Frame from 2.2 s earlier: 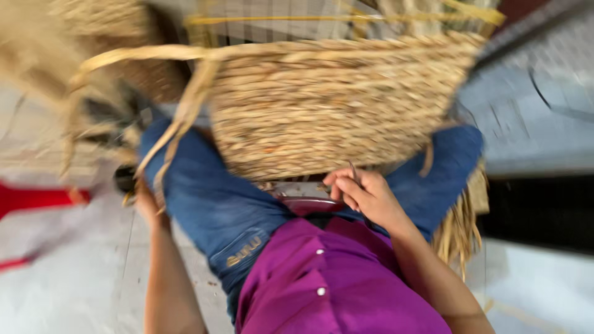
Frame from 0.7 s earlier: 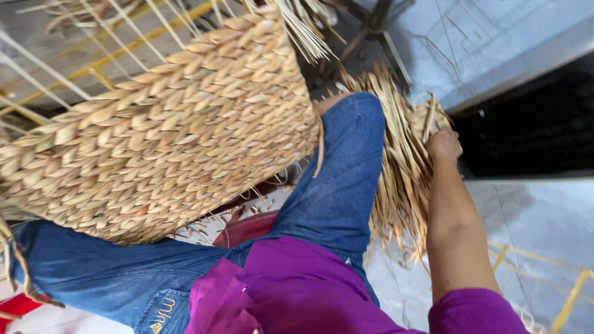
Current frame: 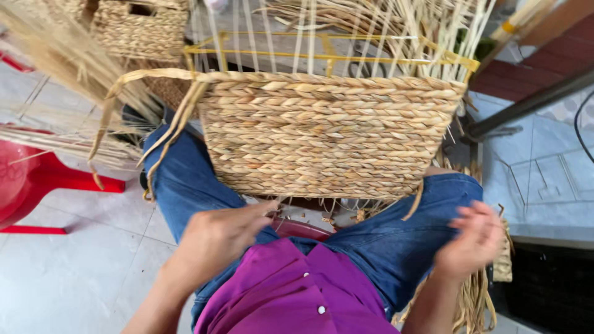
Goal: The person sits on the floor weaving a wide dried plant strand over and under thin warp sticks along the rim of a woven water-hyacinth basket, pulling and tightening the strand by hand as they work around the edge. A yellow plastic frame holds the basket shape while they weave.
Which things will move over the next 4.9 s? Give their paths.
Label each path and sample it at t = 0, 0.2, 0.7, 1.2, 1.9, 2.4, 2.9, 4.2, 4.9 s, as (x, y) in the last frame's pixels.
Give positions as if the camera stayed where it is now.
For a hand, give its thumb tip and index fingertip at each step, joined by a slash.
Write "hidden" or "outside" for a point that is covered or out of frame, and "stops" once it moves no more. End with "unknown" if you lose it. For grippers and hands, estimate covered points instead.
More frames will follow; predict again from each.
thin pale warp stick: hidden (311, 213) (305, 180) (158, 232) (128, 221) (109, 154) outside outside (24, 1)
left hand: (265, 224)/(270, 204) (288, 237)/(295, 219) (231, 201)/(244, 182) (246, 172)/(266, 152) (264, 179)/(278, 169) (158, 149)/(189, 156) (158, 148)/(183, 136) (201, 97)/(186, 82) (201, 91)/(193, 78)
right hand: (482, 215)/(479, 203) (379, 216)/(371, 190) (418, 167)/(410, 161) (299, 190)/(290, 185) (268, 191)/(266, 179) (279, 204)/(282, 204) (297, 107)/(292, 107) (199, 66)/(197, 62) (201, 66)/(204, 60)

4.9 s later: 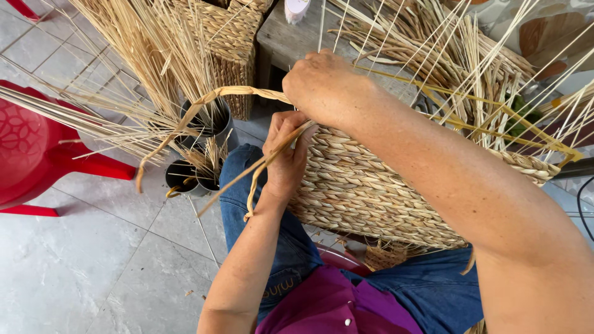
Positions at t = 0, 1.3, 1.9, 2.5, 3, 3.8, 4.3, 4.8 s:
long wide dried hyacinth strand: (213, 93) (229, 110) (235, 100) (232, 97) (230, 95) (224, 94) (236, 111) (238, 122)
pair of narrow dried hyacinth strands: (262, 163) (250, 118) (322, 79) (363, 78) (380, 92) (368, 73) hidden hidden
thin pale warp stick: (290, 74) hidden (354, 61) (354, 61) (354, 61) (354, 61) (346, 49) (340, 39)
left hand: (308, 128)/(307, 116) (306, 111)/(312, 104) (308, 103)/(314, 102) (315, 106)/(318, 100) (315, 108)/(315, 86) (298, 98)/(303, 97) (311, 109)/(301, 103) (312, 117)/(305, 103)
right hand: (308, 100)/(310, 94) (307, 111)/(306, 104) (340, 106)/(343, 99) (339, 114)/(338, 95) (344, 104)/(350, 97) (325, 114)/(330, 108) (328, 113)/(328, 102) (323, 105)/(330, 100)

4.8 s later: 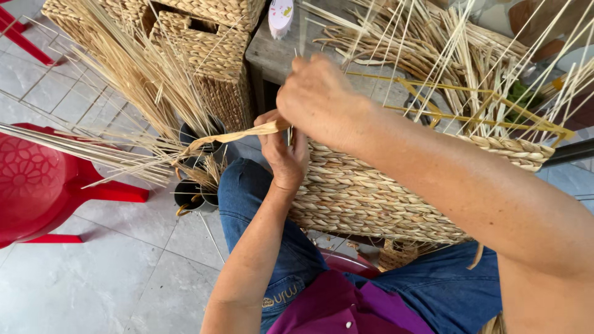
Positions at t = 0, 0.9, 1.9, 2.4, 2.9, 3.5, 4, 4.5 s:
long wide dried hyacinth strand: (227, 136) (208, 117) (343, 133) (392, 122) (373, 114) (363, 137) stops
pair of narrow dried hyacinth strands: hidden (363, 115) (317, 169) (317, 167) (308, 174) (317, 177) (316, 177) (338, 154)
left hand: (298, 123)/(287, 111) (295, 121)/(305, 103) (307, 117)/(308, 106) (307, 113)/(305, 106) (301, 110)/(302, 105) (315, 119)/(321, 111) (311, 105)/(312, 105) (312, 111)/(314, 108)
right hand: (306, 111)/(312, 105) (325, 157)/(330, 152) (350, 125)/(349, 121) (380, 120)/(372, 111) (382, 101)/(373, 103) (359, 154)/(372, 127) (361, 150)/(372, 140) (378, 152)/(372, 144)

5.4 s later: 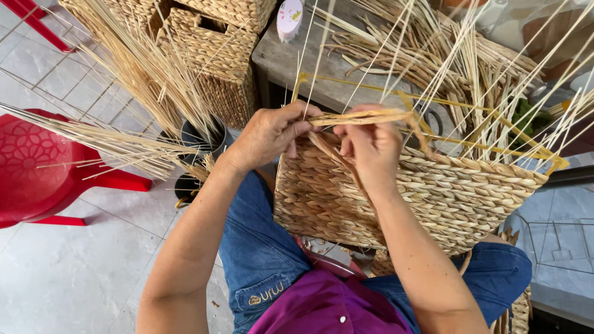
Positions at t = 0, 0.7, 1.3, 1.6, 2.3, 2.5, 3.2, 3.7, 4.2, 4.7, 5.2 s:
long wide dried hyacinth strand: (348, 169) (348, 169) (348, 169) (348, 169) (416, 131) (402, 124) (419, 138) (476, 146) (428, 156) (440, 163) (440, 163)
pair of narrow dried hyacinth strands: (371, 117) (352, 139) (358, 140) (362, 141) (353, 171) (353, 171) (353, 171) (353, 171) (353, 171) (348, 161) (355, 157)
left hand: (311, 124)/(318, 113) (330, 131)/(336, 123) (325, 119)/(331, 119) (306, 122)/(301, 111) (344, 130)/(341, 118) (336, 124)/(329, 118) (332, 119)/(332, 115) (344, 135)/(350, 123) (330, 103)/(338, 104) (343, 122)/(338, 110) (342, 118)/(338, 110)
right hand: (349, 121)/(346, 111) (349, 153)/(362, 130) (372, 153)/(375, 148) (379, 162)/(380, 147) (438, 130)/(430, 118) (377, 150)/(373, 142) (404, 128)/(396, 129) (383, 153)/(396, 131) (414, 162)/(430, 161) (343, 183)/(367, 160) (351, 176)/(370, 158)

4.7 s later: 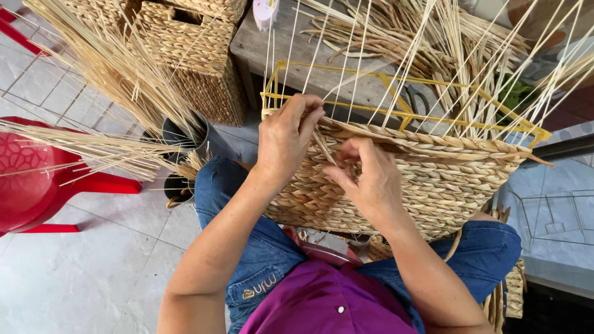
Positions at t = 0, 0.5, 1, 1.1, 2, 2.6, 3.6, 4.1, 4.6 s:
long wide dried hyacinth strand: (418, 146) (418, 146) (418, 146) (418, 146) (358, 143) (367, 155) (370, 170) stops
pair of narrow dried hyacinth strands: (327, 150) (334, 146) (359, 124) (365, 108) (392, 98) (365, 124) stops
second wide dried hyacinth strand: hidden hidden hidden hidden hidden hidden (516, 275) (509, 259) (511, 243)
left hand: (321, 111)/(315, 99) (319, 107)/(315, 100) (334, 127)/(333, 121) (335, 121)/(329, 115) (336, 118)/(338, 116) (308, 95)/(316, 83) unknown
right hand: (325, 172)/(347, 148) (333, 164)/(350, 145) (370, 130)/(366, 125) (375, 131)/(372, 126) (358, 137)/(368, 126) (374, 139)/(393, 140) (515, 281)/(512, 281) (500, 279)/(505, 282) (555, 293)/(567, 289)

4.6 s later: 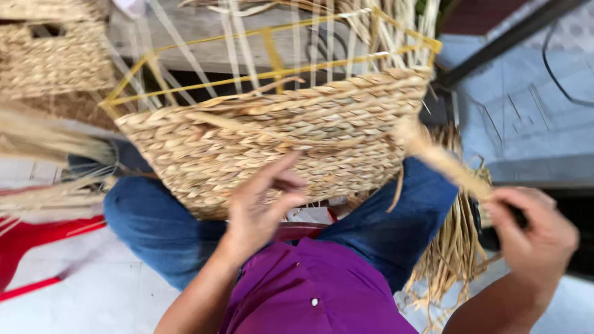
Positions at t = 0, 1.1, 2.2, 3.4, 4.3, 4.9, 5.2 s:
long wide dried hyacinth strand: (269, 135) (241, 121) (219, 118) (293, 58) (300, 67) (332, 80) (332, 80)
second wide dried hyacinth strand: (445, 164) (336, 116) (329, 129) (243, 114) (243, 114) (280, 145) (259, 117)
left hand: (294, 196)/(288, 160) (202, 99)/(191, 89) (206, 108)/(197, 99) (210, 102)/(203, 88) (224, 96)/(228, 83) (200, 96)/(189, 82) (224, 91)/(212, 78)
right hand: (489, 201)/(498, 194) (239, 103)/(237, 90) (212, 99)/(214, 93) (231, 81)/(214, 49) (290, 83)/(288, 61) (270, 135)/(278, 93) (260, 126)/(258, 102)

